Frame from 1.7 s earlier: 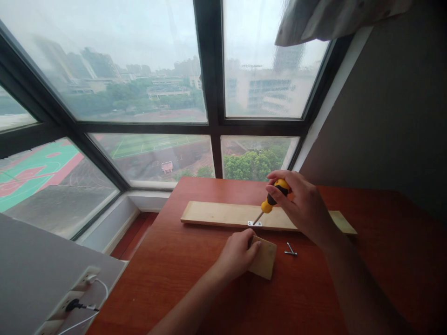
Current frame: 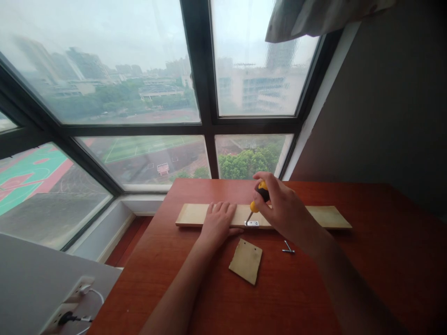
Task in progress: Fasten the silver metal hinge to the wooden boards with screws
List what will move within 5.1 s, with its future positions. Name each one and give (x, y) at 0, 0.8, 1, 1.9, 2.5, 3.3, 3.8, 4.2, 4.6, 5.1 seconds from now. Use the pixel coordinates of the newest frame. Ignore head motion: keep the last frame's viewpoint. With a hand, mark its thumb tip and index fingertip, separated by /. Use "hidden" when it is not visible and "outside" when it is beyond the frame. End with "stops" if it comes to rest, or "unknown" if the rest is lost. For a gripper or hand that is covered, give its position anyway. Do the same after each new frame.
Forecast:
right hand: (257, 195)/(252, 180) (249, 193)/(250, 180) (255, 197)/(248, 177) (258, 198)/(252, 178) (259, 199)/(254, 187) (259, 198)/(252, 184) (257, 194)/(251, 179) (251, 191)/(248, 174) stops

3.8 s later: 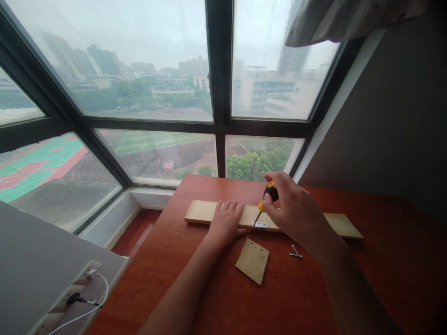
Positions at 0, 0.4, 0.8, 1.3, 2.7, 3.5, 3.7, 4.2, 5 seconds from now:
right hand: (269, 194)/(263, 179) (263, 191)/(260, 174) (264, 190)/(260, 172) (264, 189)/(259, 173) (264, 194)/(260, 174) (261, 194)/(259, 174) (260, 192)/(259, 176) (261, 192)/(259, 176) (263, 191)/(264, 163)

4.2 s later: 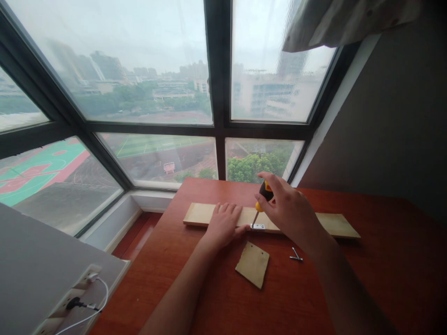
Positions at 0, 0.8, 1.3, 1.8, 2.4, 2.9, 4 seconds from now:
left hand: (250, 226)/(243, 211) (250, 226)/(243, 212) (248, 224)/(243, 212) (248, 226)/(243, 211) (243, 233)/(243, 209) stops
right hand: (261, 195)/(258, 178) (263, 194)/(263, 166) (263, 195)/(260, 170) (259, 191)/(259, 170) (259, 193)/(258, 174) (261, 194)/(260, 171) (261, 193)/(258, 178)

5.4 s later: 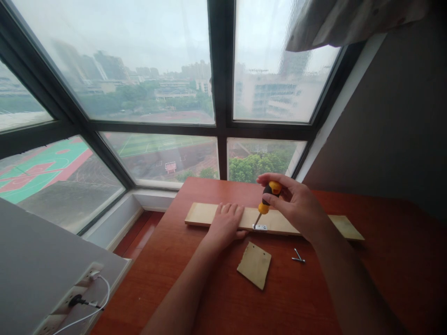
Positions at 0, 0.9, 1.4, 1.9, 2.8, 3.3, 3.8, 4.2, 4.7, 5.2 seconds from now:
right hand: (264, 194)/(259, 180) (267, 190)/(268, 169) (261, 195)/(263, 177) (256, 196)/(267, 186) (259, 191)/(265, 179) (261, 192)/(267, 176) (265, 192)/(266, 170) stops

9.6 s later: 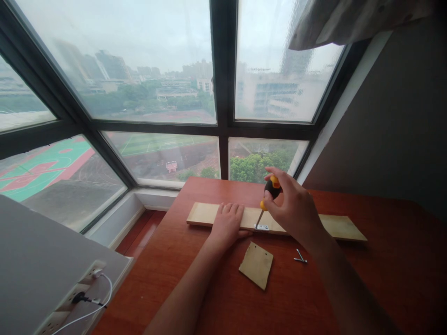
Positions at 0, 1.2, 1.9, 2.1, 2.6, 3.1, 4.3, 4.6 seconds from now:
right hand: (268, 191)/(266, 170) (268, 193)/(264, 178) (269, 190)/(271, 175) (269, 195)/(265, 175) (273, 196)/(266, 183) (270, 197)/(261, 181) (268, 191)/(269, 173) (276, 194)/(268, 177)

